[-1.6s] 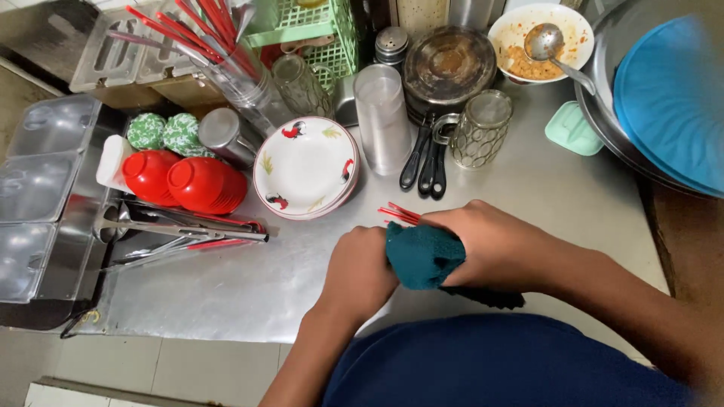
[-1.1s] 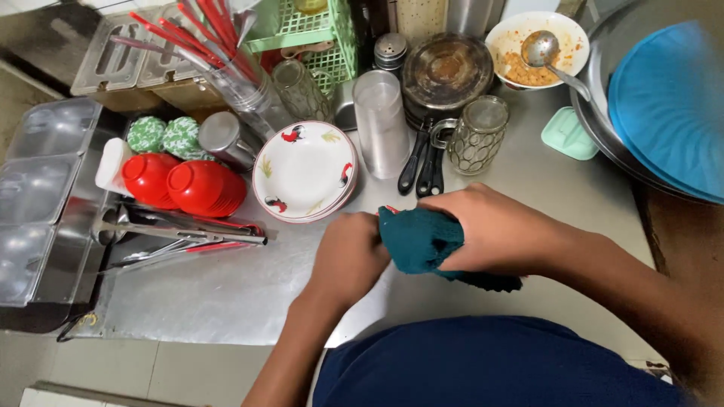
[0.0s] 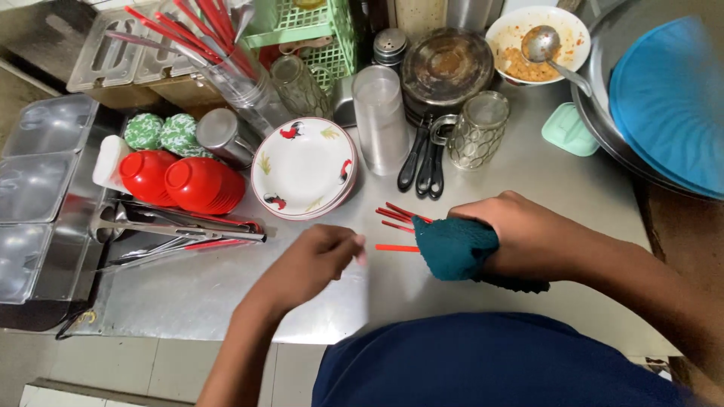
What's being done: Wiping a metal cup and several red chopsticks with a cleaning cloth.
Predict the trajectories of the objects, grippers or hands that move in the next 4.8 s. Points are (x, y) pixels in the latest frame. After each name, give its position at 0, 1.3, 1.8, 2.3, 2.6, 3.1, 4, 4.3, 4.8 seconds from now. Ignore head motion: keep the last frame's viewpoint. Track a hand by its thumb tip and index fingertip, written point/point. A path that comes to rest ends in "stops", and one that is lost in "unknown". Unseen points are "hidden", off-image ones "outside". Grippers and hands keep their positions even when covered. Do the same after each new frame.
dark teal cleaning cloth: (455, 249) (434, 254) (413, 246) (424, 247) (420, 234) (440, 245) (422, 262) (415, 292) (427, 212)
red chopstick: (407, 249) hidden hidden (483, 275) (378, 227) (362, 236) (360, 250) (344, 263) (350, 235)
left hand: (363, 240)/(358, 266) (402, 262)/(412, 272) (390, 243)/(390, 277) (382, 222)/(383, 258) (386, 225)/(404, 234) (284, 205)/(305, 215) (328, 227)/(342, 236) (325, 239)/(338, 245) (324, 250)/(338, 263)
right hand: (467, 264)/(477, 257) (432, 279)/(434, 261) (427, 269)/(417, 243) (440, 273)/(435, 249) (414, 263)/(424, 226) (447, 273)/(423, 233) (418, 300)/(396, 239) (416, 336)/(389, 286) (395, 221)/(392, 205)

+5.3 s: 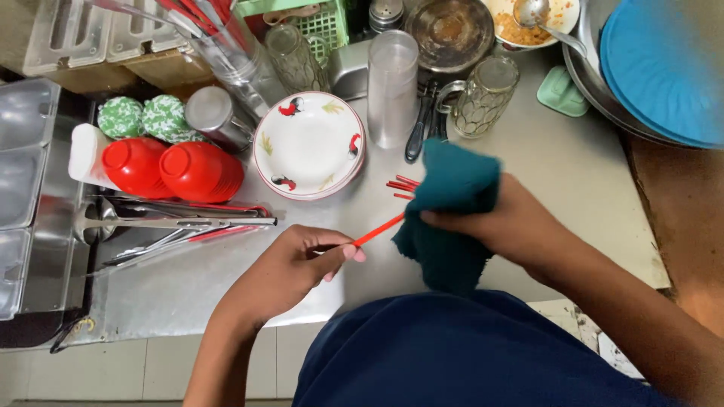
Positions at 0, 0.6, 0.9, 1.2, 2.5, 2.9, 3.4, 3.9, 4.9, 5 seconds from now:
dark teal cleaning cloth: (452, 215) (483, 205) (501, 190) (510, 167) (514, 151) (471, 187) (431, 235) stops
red chopstick: (379, 231) (280, 240) (103, 190) outside hidden hidden hidden hidden hidden hidden
left hand: (349, 258)/(361, 269) (280, 237)/(296, 235) (100, 188)/(106, 162) outside outside (208, 26)/outside (299, 224)/(306, 219) (292, 241)/(303, 237) (396, 202)/(406, 202) (397, 196)/(412, 199)
right hand: (427, 226)/(422, 211) (466, 206)/(468, 192) (483, 189)/(493, 176) (497, 183)/(498, 156) (489, 164)/(501, 156) (451, 199)/(453, 164) (446, 202)/(441, 191) (461, 206)/(465, 190) (366, 173)/(365, 179) (361, 170)/(360, 178)

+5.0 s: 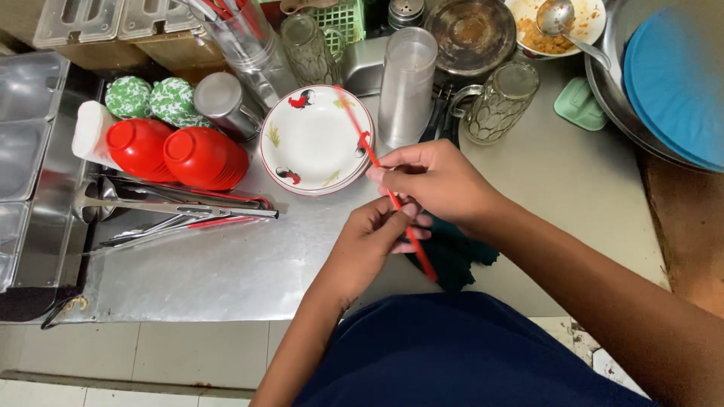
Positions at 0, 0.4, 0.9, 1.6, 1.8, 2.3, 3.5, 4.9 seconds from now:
dark teal cleaning cloth: (452, 253) (413, 236) (411, 221) (402, 250) (383, 257) (428, 239) (420, 261) (415, 246)
red chopstick: (387, 185) (343, 223) (347, 225) (353, 265) (342, 261) (364, 244) (368, 259) (349, 220)
left hand: (409, 207)/(424, 210) (346, 230)/(353, 235) (331, 246)/(338, 252) (328, 278)/(326, 279) (349, 274)/(349, 264) (328, 256)/(328, 255) (347, 267)/(346, 265) (331, 213)/(307, 187)
right hand: (375, 178)/(373, 185) (407, 251)/(397, 206) (405, 207)/(422, 158) (410, 266)/(399, 244) (388, 277)/(377, 251) (425, 254)/(415, 231) (410, 277)/(409, 252) (401, 253)/(398, 228)

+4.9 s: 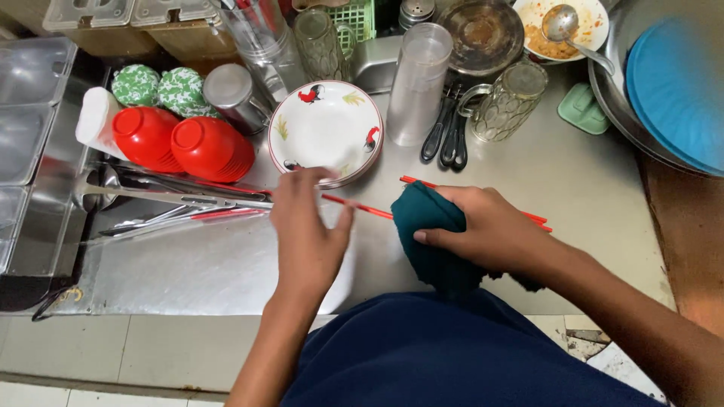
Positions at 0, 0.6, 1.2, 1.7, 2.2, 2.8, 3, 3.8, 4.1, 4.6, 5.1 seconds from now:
dark teal cleaning cloth: (434, 235) (412, 250) (399, 236) (432, 240) (427, 239) (424, 245) (424, 245) (422, 247) (433, 235) (468, 242) (494, 234)
red chopstick: (368, 209) (337, 205) (346, 241) (378, 239) (371, 232) hidden hidden hidden (376, 225) (395, 230) (393, 218)
left hand: (353, 200)/(332, 173) (322, 194)/(326, 199) (367, 256)/(366, 250) (360, 239)/(356, 243) (350, 216)/(347, 227) (392, 196)/(380, 198) (383, 213)/(387, 226) (372, 244)/(374, 255) (352, 217)/(351, 234) (340, 218)/(343, 229) (325, 210)/(326, 227)
right hand: (420, 243)/(415, 219) (399, 250)/(398, 233) (408, 258)/(390, 213) (436, 255)/(416, 221) (426, 255)/(406, 212) (409, 253)/(411, 223) (417, 262)/(414, 230) (420, 266)/(412, 231) (429, 255)/(418, 226) (454, 254)/(436, 202) (472, 224)/(472, 201)

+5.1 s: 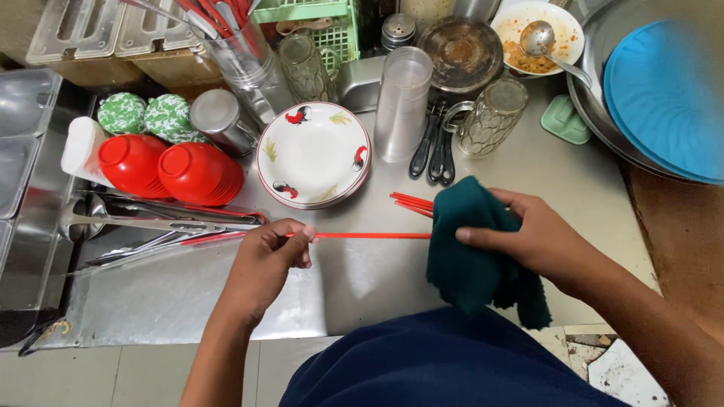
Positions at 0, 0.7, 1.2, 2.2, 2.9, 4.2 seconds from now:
dark teal cleaning cloth: (478, 249) (468, 217) (441, 215) (393, 239) (416, 255) (416, 255)
red chopstick: (379, 235) (378, 233) (355, 214) (303, 170) (257, 133) outside
left hand: (310, 230)/(312, 247) (347, 235)/(331, 264) (403, 226)/(407, 232) (286, 140)/(291, 140) (228, 113)/(220, 98) outside
right hand: (456, 240)/(456, 215) (468, 180)/(458, 188) (446, 167)/(420, 181) (375, 272)/(375, 233) (424, 243)/(420, 211) (482, 229)/(482, 217)

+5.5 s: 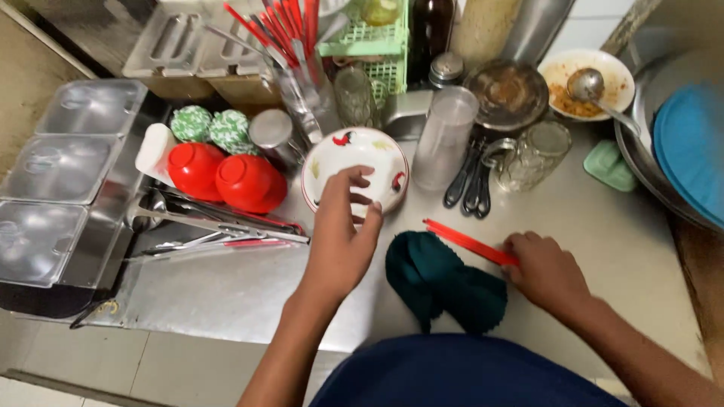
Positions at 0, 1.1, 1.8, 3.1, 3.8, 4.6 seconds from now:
dark teal cleaning cloth: (443, 283) (443, 283) (414, 274) (418, 290) (442, 307) (451, 278)
red chopstick: hidden (480, 240) (327, 244) hidden (387, 288) (393, 256)
left hand: (377, 206)/(369, 171) (383, 258)/(388, 242) (336, 239)/(336, 243) (388, 280)/(387, 274) (361, 286)/(366, 286) (374, 257)/(370, 256)
right hand: (506, 269)/(509, 253) (498, 253)/(500, 251) (434, 309)/(409, 262) (428, 298)/(406, 247) (444, 309)/(449, 291) (441, 284)/(452, 255)

